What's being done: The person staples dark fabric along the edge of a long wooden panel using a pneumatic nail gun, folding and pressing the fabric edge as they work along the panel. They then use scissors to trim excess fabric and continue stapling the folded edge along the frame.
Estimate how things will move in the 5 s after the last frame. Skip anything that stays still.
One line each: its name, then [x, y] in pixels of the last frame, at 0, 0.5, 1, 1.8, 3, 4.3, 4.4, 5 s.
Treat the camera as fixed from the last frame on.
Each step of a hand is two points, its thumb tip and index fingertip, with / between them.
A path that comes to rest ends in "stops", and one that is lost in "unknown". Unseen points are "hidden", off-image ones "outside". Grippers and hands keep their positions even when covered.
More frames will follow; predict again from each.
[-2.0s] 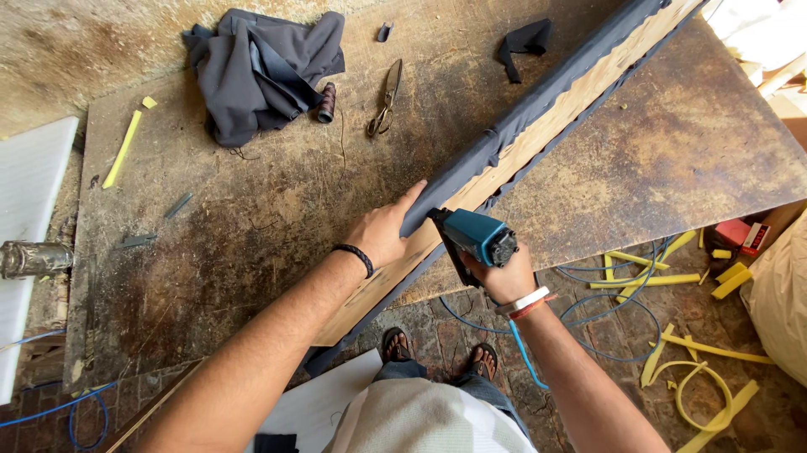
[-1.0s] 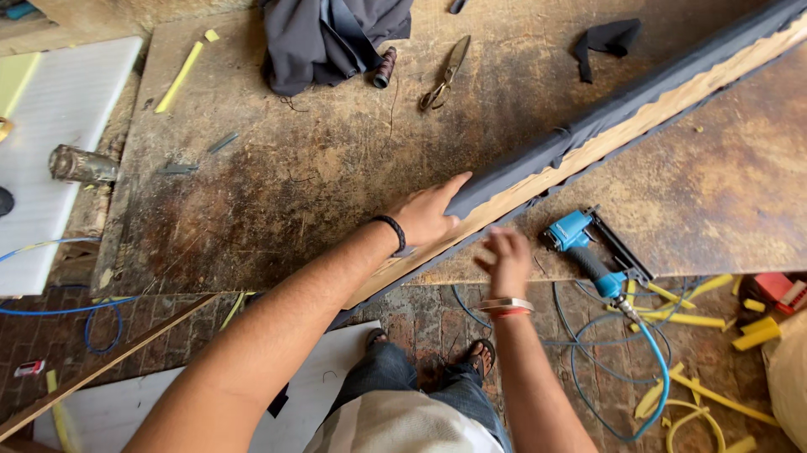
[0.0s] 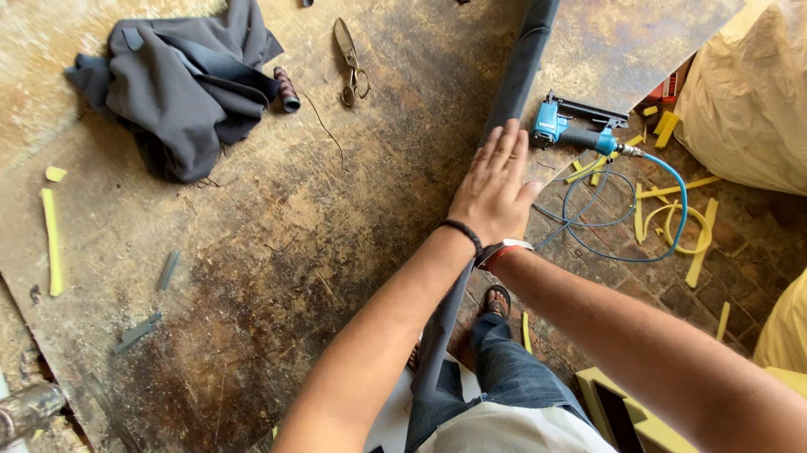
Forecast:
long wooden panel covered in dark fabric: [497, 145] [489, 93] [492, 79] [485, 90] [470, 119] [481, 85] [489, 75] [512, 44]
blue pneumatic staple gun: [571, 128] [571, 128] [527, 138] [509, 208] [520, 252] [640, 108] [649, 105] [653, 51]
left hand: [532, 176]/[518, 124] [453, 223]/[443, 158] [446, 226]/[434, 160] [431, 230]/[433, 155] [443, 212]/[414, 171] [517, 59]/[490, 13] [532, 38]/[503, 3] outside
right hand: [504, 190]/[485, 177] [492, 173]/[505, 151] [524, 164]/[532, 136] [501, 233]/[494, 206] [507, 274]/[507, 266] [616, 134]/[619, 141] [624, 129]/[626, 142] [631, 83]/[636, 92]

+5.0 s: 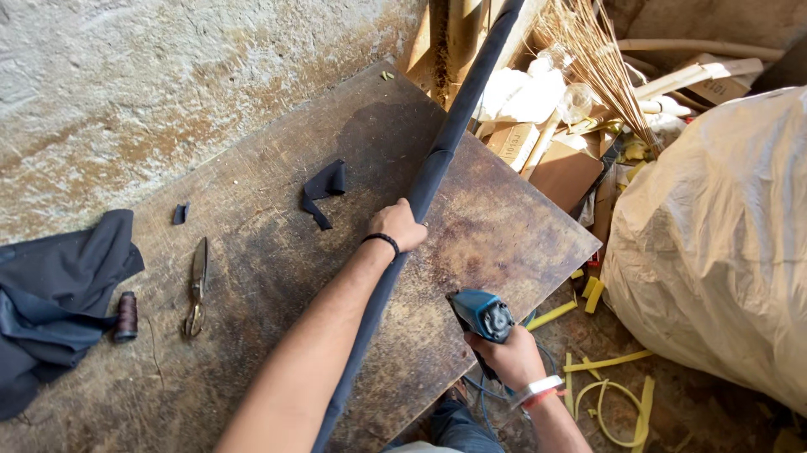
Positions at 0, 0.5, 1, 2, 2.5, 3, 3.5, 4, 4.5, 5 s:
long wooden panel covered in dark fabric: [403, 239] [405, 279] outside stops
blue pneumatic staple gun: [480, 320] [464, 291] [362, 353] [326, 402] stops
large metal scissors: [197, 289] [197, 289] [197, 289] [197, 289] [207, 280] [232, 324] outside outside outside outside
left hand: [414, 227]/[404, 210] [296, 354]/[306, 328] [299, 435]/[297, 415] outside outside outside outside outside outside outside
right hand: [470, 338]/[481, 343] [460, 311]/[476, 321] [390, 367]/[361, 331] [269, 434]/[270, 414] [204, 312]/[212, 290] [228, 328]/[233, 325] outside outside outside outside

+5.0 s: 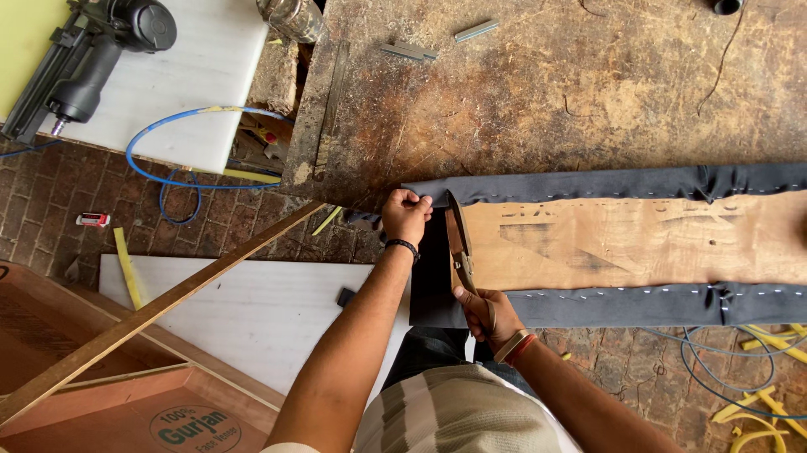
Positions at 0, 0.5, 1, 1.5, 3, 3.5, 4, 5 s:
large metal scissors: [463, 262] [487, 250] [476, 189] [450, 187] [536, 226] [530, 227] [517, 231] [501, 221]
small dark fabric offcut: hidden hidden [427, 195] [422, 198] [343, 152] stops
left hand: [430, 191]/[417, 193] [423, 184]/[415, 181] [419, 181]/[406, 184] [411, 192]/[397, 197] unknown
right hand: [458, 288]/[471, 310] [479, 294]/[497, 311] [498, 219]/[514, 191] [470, 218]/[489, 199] [538, 261]/[563, 270] [531, 260]/[550, 264] [527, 260]/[539, 256] [536, 197]/[526, 184]

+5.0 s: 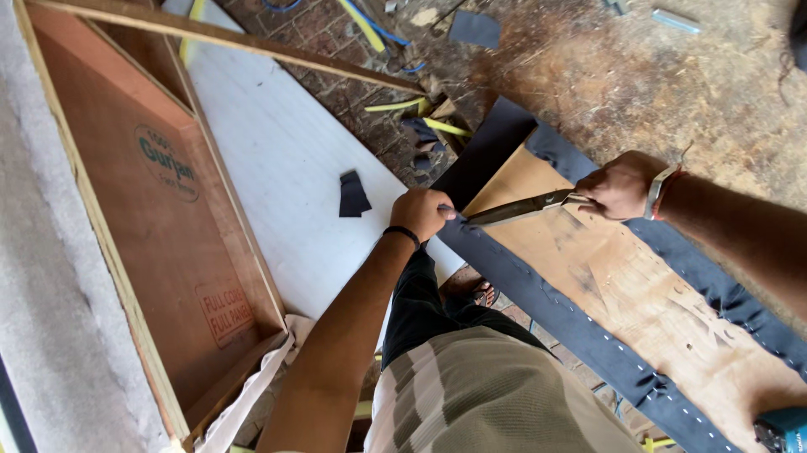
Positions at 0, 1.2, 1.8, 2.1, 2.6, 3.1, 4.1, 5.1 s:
large metal scissors: [540, 204] [515, 200] [502, 274] [476, 255] [453, 252] [441, 244] [487, 223] outside
small dark fabric offcut: hidden hidden hidden [417, 243] [405, 241] [406, 237] [383, 90] hidden
left hand: [453, 212]/[450, 208] [445, 207]/[440, 199] [415, 239]/[415, 235] [407, 242]/[409, 238] [395, 255]/[400, 250] [389, 251]/[382, 245] [413, 155]/[418, 137] [569, 312]/[576, 312]
right hand: [583, 211]/[584, 195] [556, 206]/[565, 189] [545, 294]/[553, 315] [493, 280]/[512, 289] [461, 283]/[476, 294] [444, 278]/[462, 295] [470, 254]/[471, 280] outside

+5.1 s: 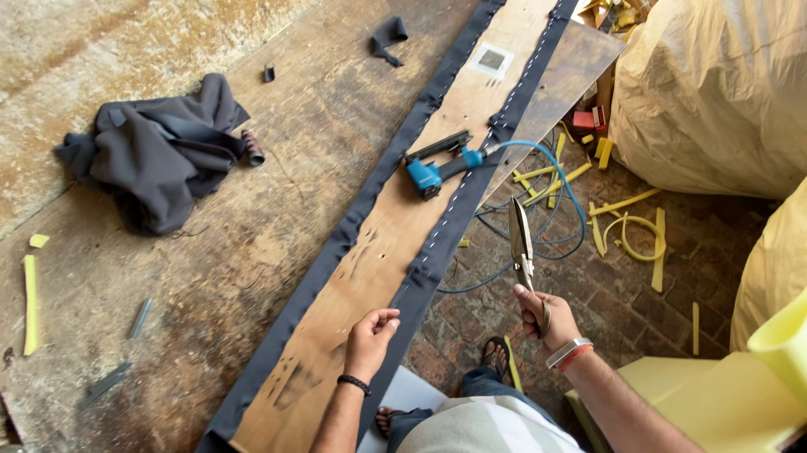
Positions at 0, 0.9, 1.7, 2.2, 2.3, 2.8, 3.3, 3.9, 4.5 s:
long wooden panel covered in dark fabric: [410, 201] [410, 201] [403, 181] [369, 241] [362, 248] [377, 239] stops
blue pneumatic staple gun: [441, 166] [441, 166] [441, 166] [441, 166] [441, 166] [411, 196] [487, 97] outside [586, 15]
large metal scissors: [525, 267] [636, 175] [657, 101] [679, 79] [667, 71] [608, 56] [627, 29] outside outside
left hand: [396, 323]/[396, 315] [500, 162]/[498, 161] [507, 134]/[501, 134] [489, 186]/[482, 189] [466, 189]/[460, 186] [411, 265]/[406, 235] [482, 173]/[474, 157] [579, 79]/[561, 80] [573, 100]/[548, 91]
right hand: [518, 288]/[530, 310] [611, 221]/[619, 239] [633, 156]/[632, 171] [661, 127]/[671, 142] [653, 120]/[663, 134] [609, 101]/[621, 113] [620, 78]/[629, 93] [676, 31]/[689, 43] [635, 41]/[646, 52]

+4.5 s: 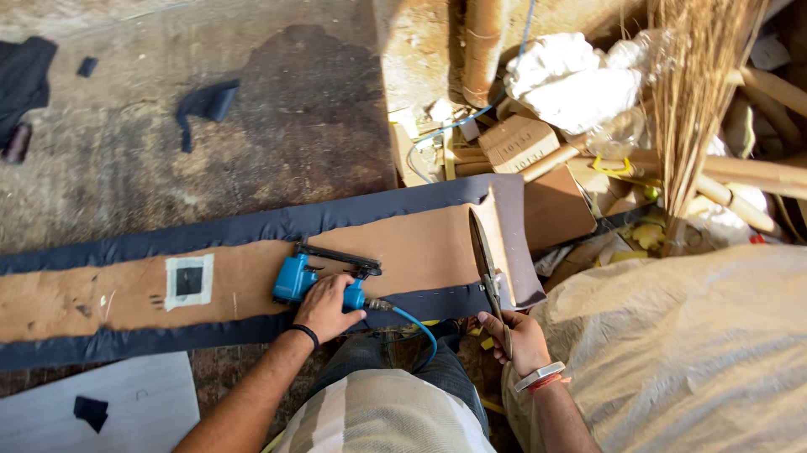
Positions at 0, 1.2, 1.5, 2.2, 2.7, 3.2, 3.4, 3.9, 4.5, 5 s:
long wooden panel covered in dark fabric: [246, 277] [246, 277] [246, 277] [246, 277] [246, 277] [246, 277] [246, 277] [246, 277] [200, 272] [249, 270]
blue pneumatic staple gun: [318, 281] [132, 452] outside outside outside outside [2, 318] [41, 316] [62, 319] [62, 319]
large metal scissors: [489, 279] [207, 319] [195, 313] [64, 315] [71, 280] [0, 278] outside stops
left hand: [358, 313]/[348, 280] [182, 411]/[179, 410] [166, 426]/[155, 422] outside outside outside [25, 320]/[16, 300] outside outside [18, 378]/[18, 366]
right hand: [482, 315]/[487, 335] [262, 340]/[288, 348] [244, 325]/[269, 329] [117, 318]/[142, 319] [120, 299]/[141, 300] [53, 289]/[58, 275] outside [30, 349]/[26, 326] [94, 352]/[91, 312] [147, 355]/[148, 293]

